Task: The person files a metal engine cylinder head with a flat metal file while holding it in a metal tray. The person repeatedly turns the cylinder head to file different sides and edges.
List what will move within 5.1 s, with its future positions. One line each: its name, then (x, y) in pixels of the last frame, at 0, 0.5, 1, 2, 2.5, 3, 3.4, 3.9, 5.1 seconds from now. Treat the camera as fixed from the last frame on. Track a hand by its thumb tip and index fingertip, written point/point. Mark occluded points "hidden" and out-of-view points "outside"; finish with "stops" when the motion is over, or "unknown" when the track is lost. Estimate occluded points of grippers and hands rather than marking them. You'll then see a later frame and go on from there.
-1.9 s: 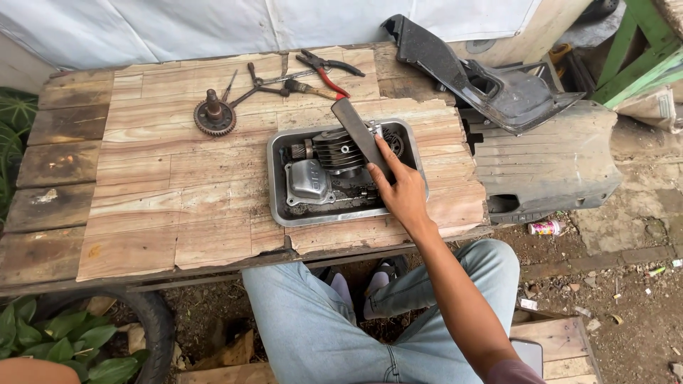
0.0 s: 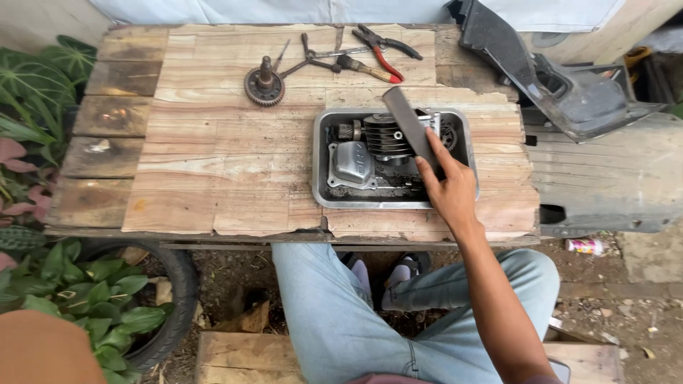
flat metal file: (414, 133) (412, 134) (412, 130) (435, 119) (440, 120) (413, 134) (429, 126) (415, 136) (436, 128)
right hand: (416, 159)/(424, 129) (414, 161)/(422, 130) (416, 157)/(425, 126) (432, 147)/(447, 116) (433, 150)/(452, 118) (414, 161)/(424, 129) (426, 151)/(440, 120) (416, 163)/(427, 130) (431, 159)/(447, 124)

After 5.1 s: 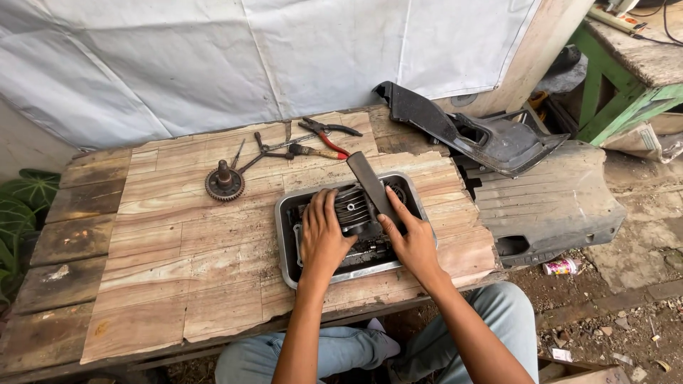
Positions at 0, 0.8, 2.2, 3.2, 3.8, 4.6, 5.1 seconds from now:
flat metal file: (375, 192) (368, 198) (374, 189) (371, 192) (361, 206) (356, 204) (363, 197)
left hand: (352, 235)/(335, 189) (354, 233)/(334, 187) (352, 233)/(333, 185) (356, 231)/(327, 184) (358, 234)/(327, 190) (359, 230)/(328, 198) (355, 225)/(321, 182)
right hand: (378, 218)/(383, 186) (375, 222)/(375, 193) (378, 215)/(380, 184) (383, 202)/(402, 195) (371, 215)/(395, 205) (370, 214)/(390, 206) (376, 206)/(400, 197)

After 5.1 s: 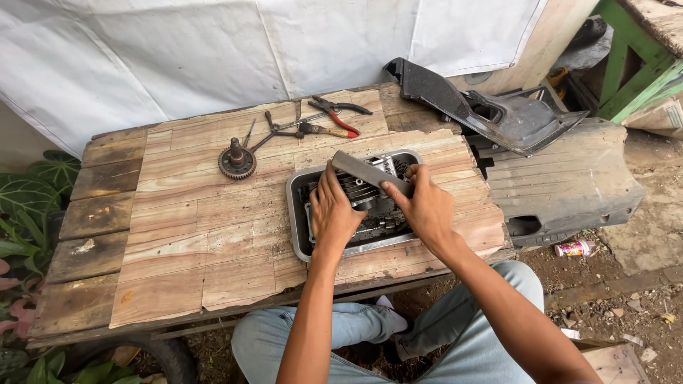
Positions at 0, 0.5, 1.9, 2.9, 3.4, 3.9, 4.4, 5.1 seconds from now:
left hand: (364, 205)/(330, 162) (365, 208)/(334, 171) (368, 211)/(335, 168) (383, 207)/(347, 168) (373, 206)/(345, 162) (364, 204)/(341, 159) (356, 204)/(349, 159) (349, 207)/(346, 158)
right hand: (385, 185)/(409, 176) (379, 194)/(398, 186) (378, 185)/(396, 177) (387, 202)/(382, 172) (384, 203)/(378, 176) (388, 203)/(377, 179) (394, 204)/(386, 178) (393, 203)/(386, 176)

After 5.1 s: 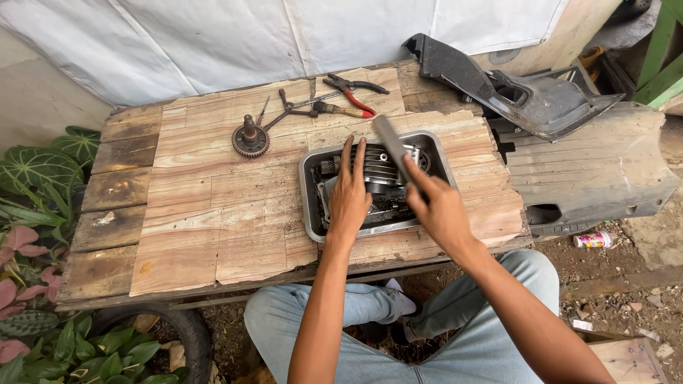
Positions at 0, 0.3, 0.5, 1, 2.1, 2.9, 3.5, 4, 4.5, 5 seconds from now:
flat metal file: (400, 158) (401, 157) (401, 165) (416, 150) (406, 156) (417, 174) (415, 170) (412, 166) (411, 162) (423, 157)
right hand: (407, 187)/(400, 158) (401, 190)/(401, 155) (397, 198)/(405, 164) (406, 180)/(415, 144) (404, 191)/(408, 155) (412, 210)/(417, 173) (408, 201)/(415, 165) (404, 199)/(414, 163) (405, 192)/(412, 158) (411, 184)/(418, 152)

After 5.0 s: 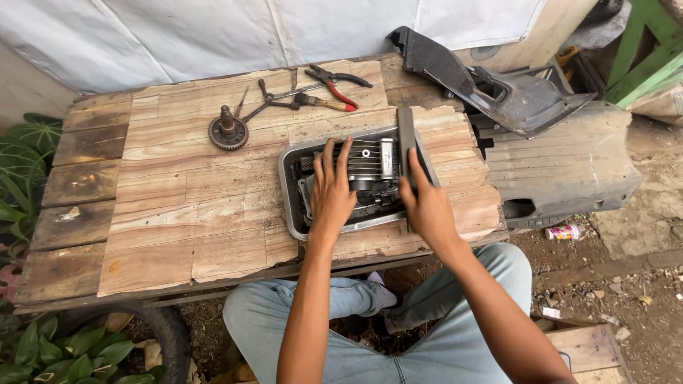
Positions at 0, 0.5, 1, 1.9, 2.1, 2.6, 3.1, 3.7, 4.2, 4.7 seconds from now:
flat metal file: (409, 154) (396, 146) (389, 138) (395, 166) (392, 172) (397, 184) (401, 181) (399, 184) (400, 185) (393, 176)
left hand: (347, 190)/(349, 138) (363, 187)/(349, 139) (366, 190)/(348, 140) (364, 135)/(364, 142) (354, 142)/(362, 158) (353, 148)/(361, 153) stops
right hand: (396, 181)/(404, 148) (389, 179)/(394, 143) (390, 173)/(389, 139) (397, 197)/(395, 163) (396, 206)/(395, 171) (397, 216)/(397, 182) (403, 215)/(402, 182) (402, 216)/(401, 184) (405, 219)/(403, 187) (399, 211)/(396, 178)

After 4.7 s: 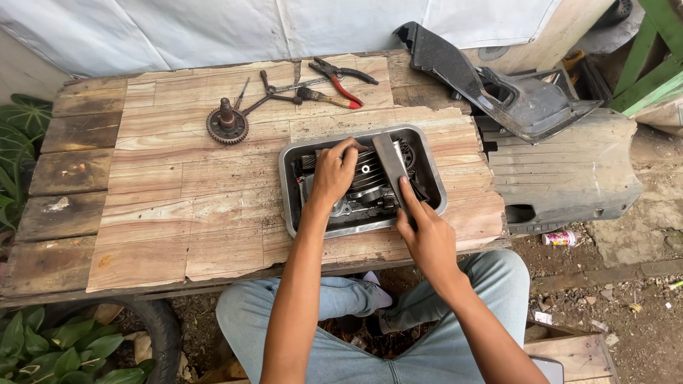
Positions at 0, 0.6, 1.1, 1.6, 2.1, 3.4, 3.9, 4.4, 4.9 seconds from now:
flat metal file: (396, 178) (404, 182) (403, 185) (390, 174) (382, 166) (393, 144) (391, 143) (396, 166) (419, 187)
left hand: (353, 151)/(366, 155) (351, 150)/(363, 142) (355, 147)/(364, 148) (351, 145)/(360, 148) (346, 145)/(346, 115) (357, 148)/(357, 162) (356, 150)/(355, 168) (357, 152)/(359, 166) (354, 145)/(364, 139)
right hand: (400, 214)/(399, 180) (407, 215)/(406, 181) (404, 218)/(403, 186) (395, 207)/(393, 175) (386, 203)/(384, 169) (390, 176)/(403, 146) (387, 173)/(400, 145) (393, 195)/(404, 168) (418, 216)/(428, 190)

